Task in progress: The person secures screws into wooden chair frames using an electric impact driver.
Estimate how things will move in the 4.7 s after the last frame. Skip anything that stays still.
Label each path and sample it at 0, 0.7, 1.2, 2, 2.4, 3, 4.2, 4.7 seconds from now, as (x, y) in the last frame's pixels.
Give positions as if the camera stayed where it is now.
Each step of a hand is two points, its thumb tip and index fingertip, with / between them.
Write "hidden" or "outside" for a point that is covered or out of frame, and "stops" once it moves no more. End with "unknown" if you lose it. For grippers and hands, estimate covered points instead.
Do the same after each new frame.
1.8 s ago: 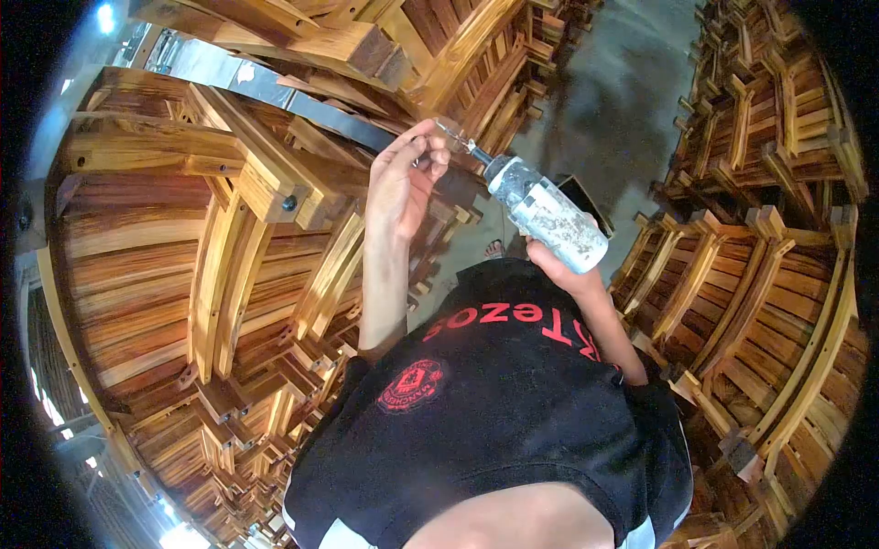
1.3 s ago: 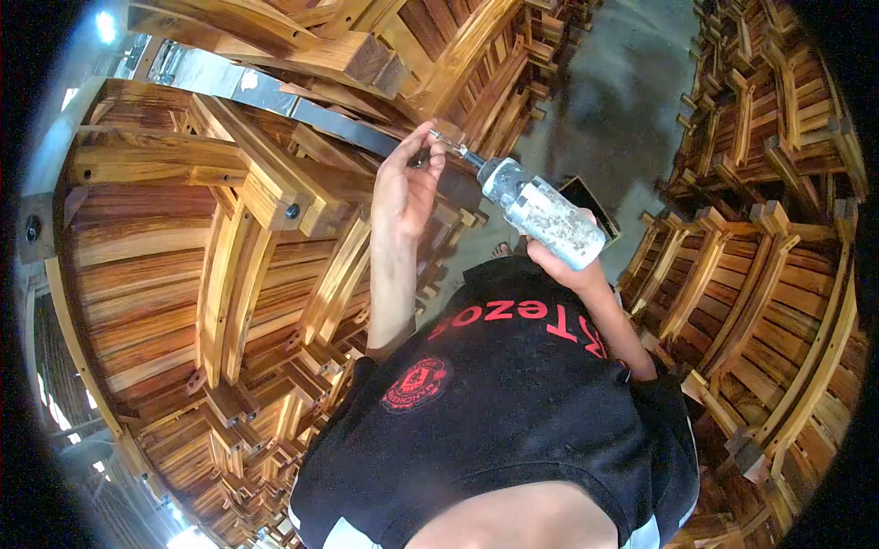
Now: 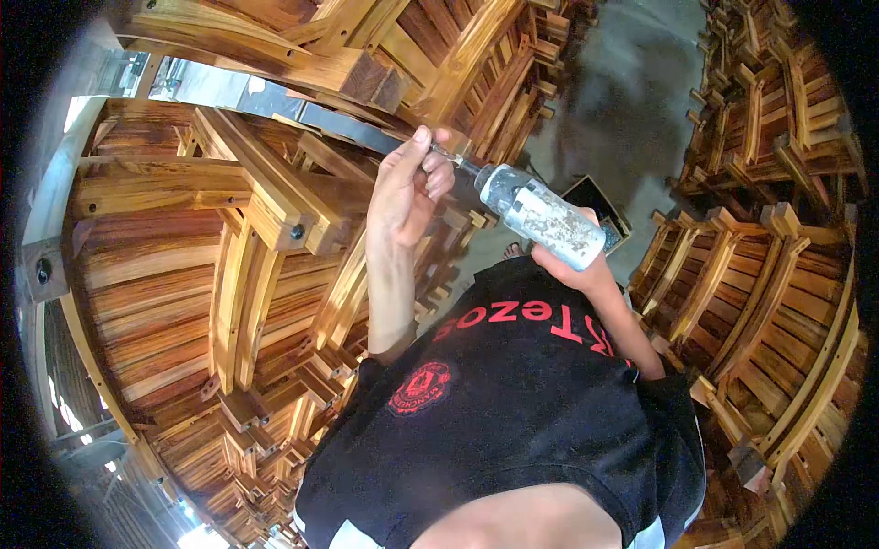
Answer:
worn electric impact driver: (540, 215) (507, 161) (479, 148) (460, 139) (444, 139) (453, 131) (509, 193) (506, 203)
screw with black foot pad: (430, 147) (388, 94) (365, 96) (350, 99) (340, 104) (347, 91) stops
left hand: (420, 130)/(446, 137) (374, 102)/(411, 90) (354, 116)/(375, 101) (266, 99)/(246, 88) (267, 114)/(251, 95) (328, 182)/(341, 140) (407, 161)/(416, 153) (392, 140)/(409, 131)
right hand: (538, 249)/(534, 226) (503, 200)/(500, 186) (480, 192)/(471, 166) (459, 180)/(443, 154) (450, 177)/(436, 155) (458, 173)/(438, 151) (510, 226)/(497, 209) (508, 234)/(501, 214)

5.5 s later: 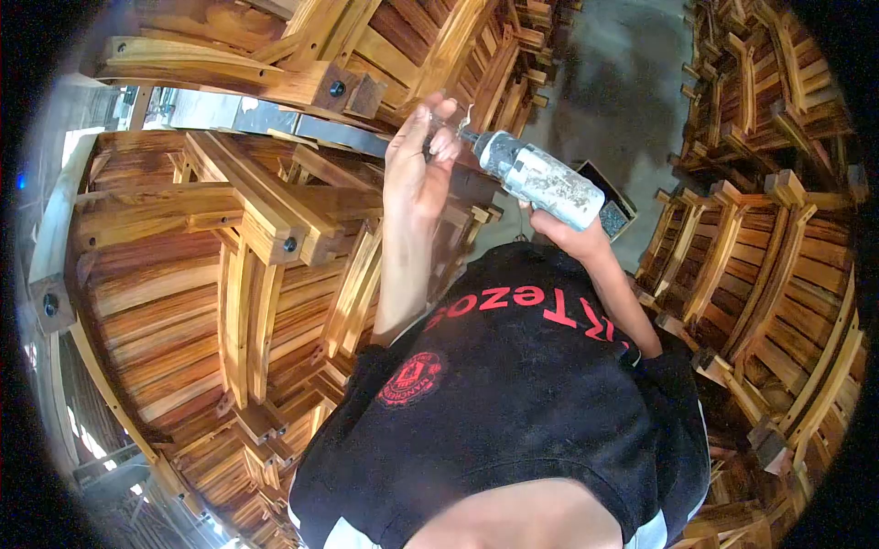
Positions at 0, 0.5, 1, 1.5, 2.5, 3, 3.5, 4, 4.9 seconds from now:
worn electric impact driver: (540, 180) (539, 177) (539, 173) (554, 177) (540, 192) (532, 182) (502, 146) (504, 144) (496, 130)
screw with black foot pad: hidden (429, 118) (436, 142) (442, 164) (418, 133) (429, 135) (384, 97) (385, 95) (377, 91)
left hand: (421, 106)/(439, 96) (425, 107)/(439, 94) (427, 103)/(447, 99) (430, 144)/(447, 137) (400, 118)/(432, 127) (410, 116)/(437, 122) (383, 102)/(410, 90) (355, 134)/(347, 122) (369, 135)/(374, 126)
right hand: (533, 217)/(523, 195) (537, 212)/(526, 194) (528, 214)/(523, 185) (543, 215)/(536, 193) (534, 234)/(543, 193) (525, 229)/(533, 184) (506, 185)/(497, 160) (506, 184)/(501, 153) (503, 172)/(492, 144)

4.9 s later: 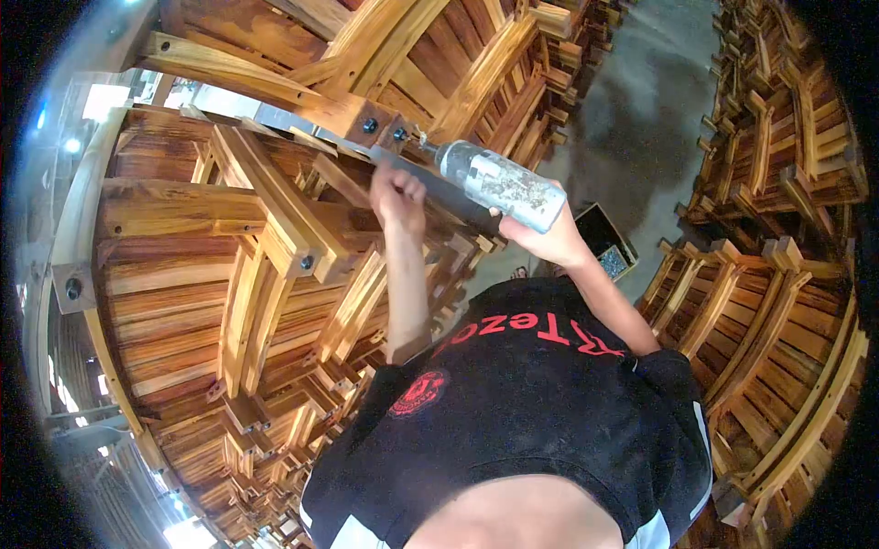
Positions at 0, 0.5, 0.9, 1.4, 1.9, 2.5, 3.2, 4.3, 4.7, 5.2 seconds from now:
worn electric impact driver: (501, 185) (507, 181) (505, 182) (519, 256) (505, 307) (510, 324) (509, 329) (517, 322) (510, 326) (501, 325)
left hand: (388, 166)/(393, 157) (447, 229)/(454, 221) (458, 241)/(463, 225) (442, 238)/(449, 227) (397, 245)/(420, 242) (421, 264)/(434, 246) (405, 281)/(422, 267) (414, 291)/(429, 281) (385, 285)/(404, 277) (373, 287)/(396, 280)
right hand: (502, 225)/(497, 198) (506, 224)/(493, 199) (503, 224)/(492, 199) (510, 292)/(500, 271) (499, 335)/(488, 320) (503, 352)/(495, 337) (509, 354)/(496, 339) (509, 350)/(501, 338) (506, 356)/(498, 341) (497, 354)/(489, 342)

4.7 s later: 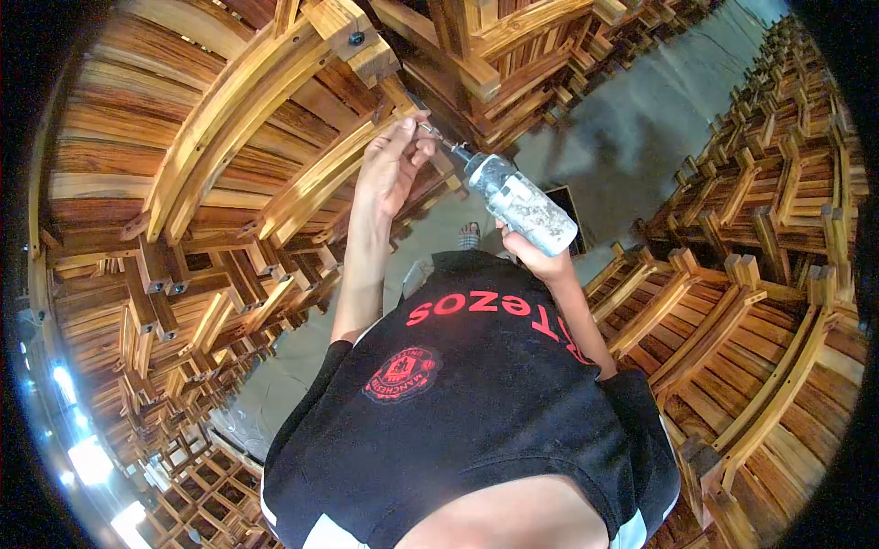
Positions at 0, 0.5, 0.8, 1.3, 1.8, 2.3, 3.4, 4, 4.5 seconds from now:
worn electric impact driver: (521, 205) (514, 198) (509, 195) (493, 186) (474, 178) (470, 169) (466, 173) (460, 167) (511, 196)
screw with black foot pad: (418, 126) (414, 122) (413, 124) (411, 115) (407, 93) (406, 81) (402, 79) (402, 80) (389, 82)
left hand: (405, 117)/(426, 119) (396, 109)/(420, 115) (399, 104)/(422, 120) (392, 95)/(413, 108) (378, 73)/(407, 87) (375, 72)/(415, 75) (345, 70)/(329, 66) (351, 69)/(330, 59) (401, 167)/(399, 152)
right hand: (506, 238)/(503, 219) (499, 232)/(495, 214) (497, 227)/(491, 208) (481, 222)/(481, 197) (462, 208)/(468, 165) (455, 197)/(462, 161) (449, 205)/(458, 163) (441, 198)/(451, 156) (493, 220)/(508, 190)

